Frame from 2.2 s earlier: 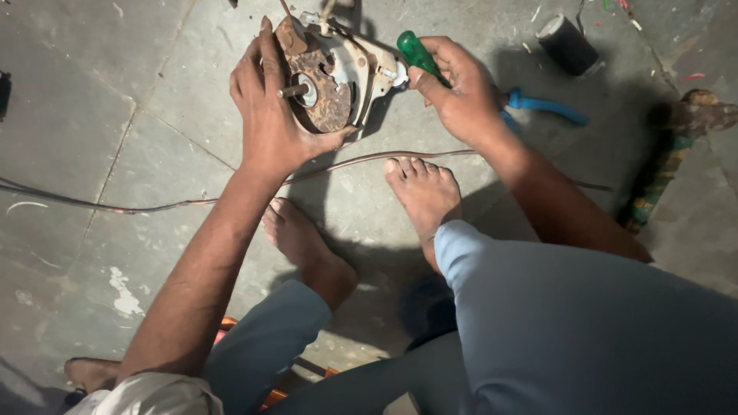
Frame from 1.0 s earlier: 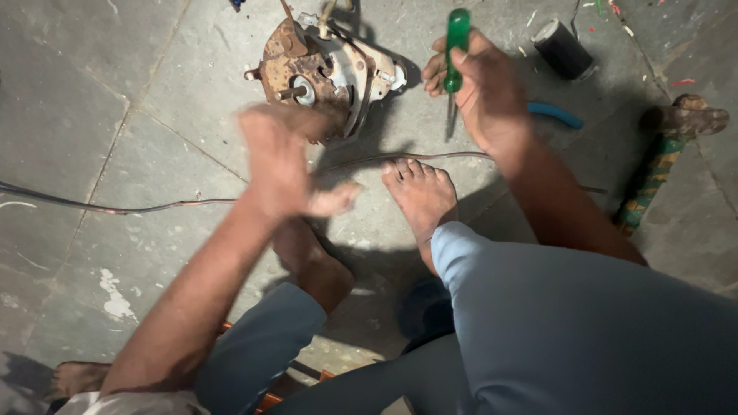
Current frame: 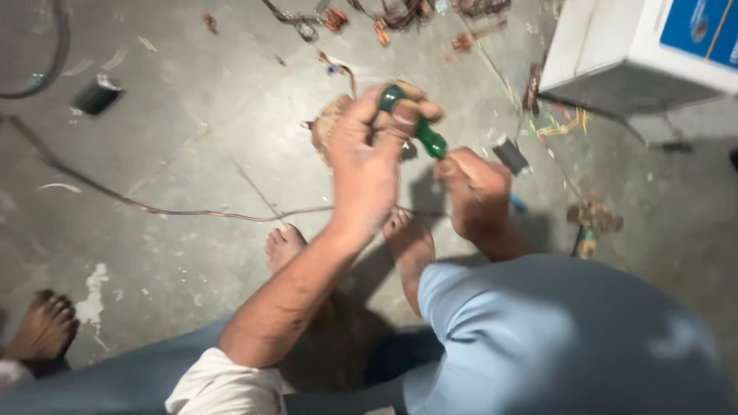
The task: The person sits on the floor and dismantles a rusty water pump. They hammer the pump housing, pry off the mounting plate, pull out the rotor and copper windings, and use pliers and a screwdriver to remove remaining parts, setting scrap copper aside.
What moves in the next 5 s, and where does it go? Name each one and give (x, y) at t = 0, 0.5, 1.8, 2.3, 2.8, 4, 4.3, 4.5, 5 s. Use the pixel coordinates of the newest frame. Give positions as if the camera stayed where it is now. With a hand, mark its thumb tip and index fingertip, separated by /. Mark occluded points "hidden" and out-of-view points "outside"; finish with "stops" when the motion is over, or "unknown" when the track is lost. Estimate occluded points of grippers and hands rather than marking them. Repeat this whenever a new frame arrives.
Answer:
green-handled screwdriver: (417, 124) (466, 117) (463, 137) (447, 148) (453, 145) (443, 159) (459, 144) hidden hidden
blue-handled pliers: (517, 203) (517, 203) (495, 200) (476, 200) (485, 210) (484, 192) (484, 211) (497, 193) (478, 199)
left hand: (413, 110)/(419, 101) (477, 154)/(475, 157) (436, 164)/(443, 182) (433, 158)/(438, 179) (433, 163)/(432, 179) (430, 175)/(429, 172) stops
right hand: (449, 164)/(444, 179) (490, 176)/(475, 169) (486, 208)/(494, 178) (479, 213)/(484, 196) (466, 215)/(474, 195) (472, 207)/(475, 199) (475, 212)/(480, 201) (476, 210)/(475, 203) (464, 221)/(462, 212)

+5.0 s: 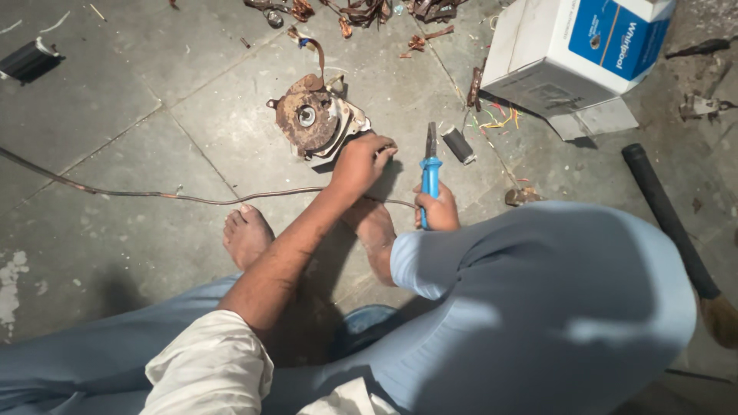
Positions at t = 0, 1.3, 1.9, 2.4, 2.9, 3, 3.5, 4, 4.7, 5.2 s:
green-handled screwdriver: hidden (409, 115) (419, 115) (417, 111) (420, 106) (430, 105) (437, 101) (434, 101) (427, 103) (404, 100)
metal screwdriver shaft: hidden hidden hidden hidden hidden (411, 108) (417, 99) (412, 93) (414, 94) (414, 85)
blue-handled pliers: (430, 171) (452, 151) (481, 128) (476, 126) (490, 121) (448, 142) (436, 138) (427, 138) (621, 90) (490, 118)
left hand: (389, 152)/(391, 145) (400, 110)/(408, 102) (408, 111)/(411, 102) (400, 119)/(408, 106) (402, 114)/(409, 101) (405, 112)/(411, 100) (398, 102)/(405, 94) (387, 85)/(386, 82) (405, 91)/(414, 82) (394, 83)/(401, 65)
right hand: (417, 199)/(415, 192) (435, 176)/(434, 175) (457, 166)/(455, 162) (453, 164)/(454, 156) (460, 160)/(458, 151) (439, 169)/(443, 168) (435, 166)/(440, 160) (429, 167)/(433, 165) (529, 137)/(538, 103) (466, 155)/(463, 148)

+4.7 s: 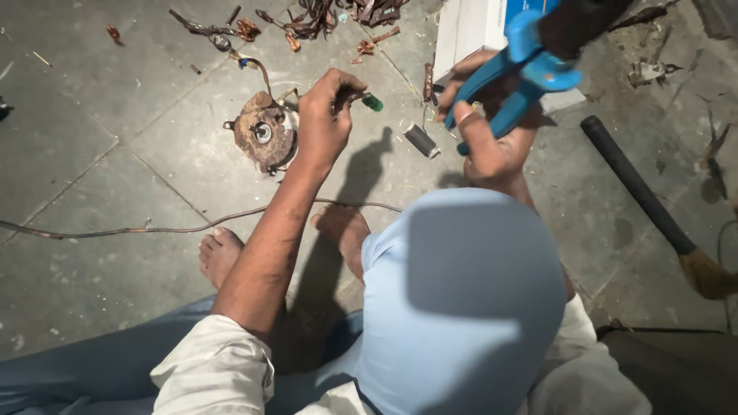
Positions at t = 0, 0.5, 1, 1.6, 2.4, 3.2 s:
green-handled screwdriver: (371, 103) (350, 103) (370, 97) hidden hidden (171, 1)
metal screwdriver shaft: (356, 96) (354, 88) (351, 79) (357, 75) (338, 82) (148, 36)
blue-handled pliers: (530, 67) (437, 108) (413, 160) (396, 139) (418, 165) (385, 162)
left hand: (348, 94)/(353, 84) (337, 88)/(339, 70) (338, 66)/(338, 53) (345, 79)/(349, 65) (327, 74)/(328, 62) (124, 24)/(120, 18)
right hand: (459, 122)/(461, 89) (420, 147)/(417, 141) (399, 177)/(400, 179) (396, 165)/(399, 169) (396, 186)/(398, 192) (384, 161)/(401, 150)

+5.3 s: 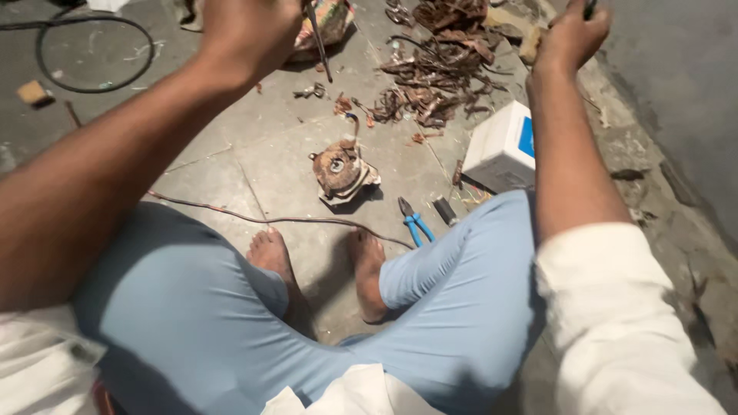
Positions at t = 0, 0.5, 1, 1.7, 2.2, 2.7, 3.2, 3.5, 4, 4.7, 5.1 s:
green-handled screwdriver: (589, 9) hidden hidden (400, 113) (411, 117) (415, 102) (430, 90) (422, 101) (416, 103) (415, 110) (406, 118)
metal screwdriver shaft: hidden hidden outside (338, 20) (360, 50) outside (377, 85) (380, 90) (384, 100) (396, 108) (393, 116)

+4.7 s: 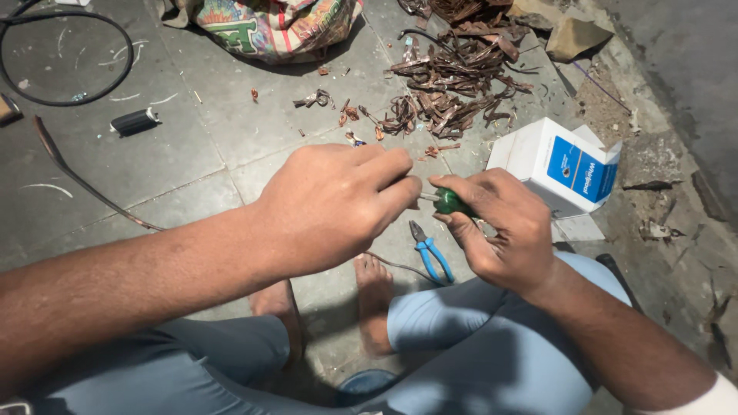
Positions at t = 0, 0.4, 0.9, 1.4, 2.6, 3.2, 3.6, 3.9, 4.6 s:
green-handled screwdriver: (452, 203) (439, 209) (437, 207) (460, 194) (451, 187) (479, 183) (460, 192) (397, 156) (250, 38)
metal screwdriver shaft: (428, 197) (423, 205) (422, 204) (417, 177) (415, 175) (416, 142) (412, 123) (398, 74) hidden
left hand: (385, 211)/(398, 192) (385, 219)/(405, 199) (388, 215)/(409, 193) (364, 183)/(377, 165) (373, 181)/(382, 172) (403, 165)/(383, 116) (422, 160)/(416, 159) (404, 110)/(403, 118) (329, 52)/(316, 48)
right hand: (448, 215)/(437, 180) (443, 222)/(430, 186) (441, 222)/(432, 186) (452, 205)/(445, 172) (454, 198)/(444, 164) (468, 184)/(470, 153) (436, 195)/(438, 171) (413, 197)/(447, 127) outside

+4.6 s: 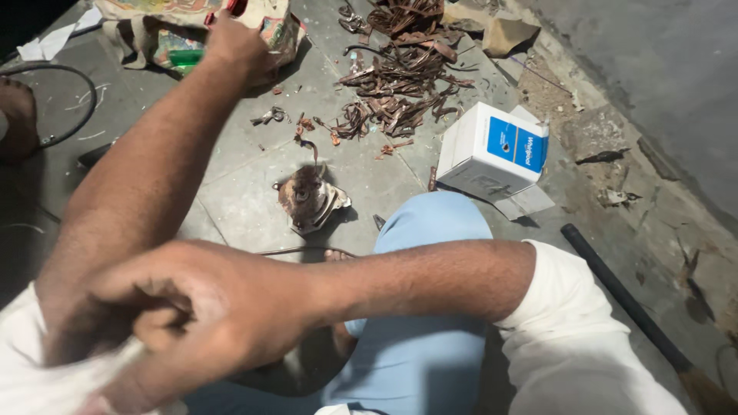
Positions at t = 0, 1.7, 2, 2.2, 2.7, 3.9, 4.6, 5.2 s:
green-handled screwdriver: (188, 56) hidden hidden hidden (393, 69) (421, 133) (369, 174) (367, 178)
metal screwdriver shaft: hidden hidden hidden hidden (363, 55) (392, 126) (349, 184) (346, 187)
left hand: (260, 62)/(250, 60) (544, 305)/(501, 185) outside/(557, 285) outside/(555, 360) outside (238, 100)/(236, 104) (330, 223)/(277, 183) (328, 223)/(280, 179)

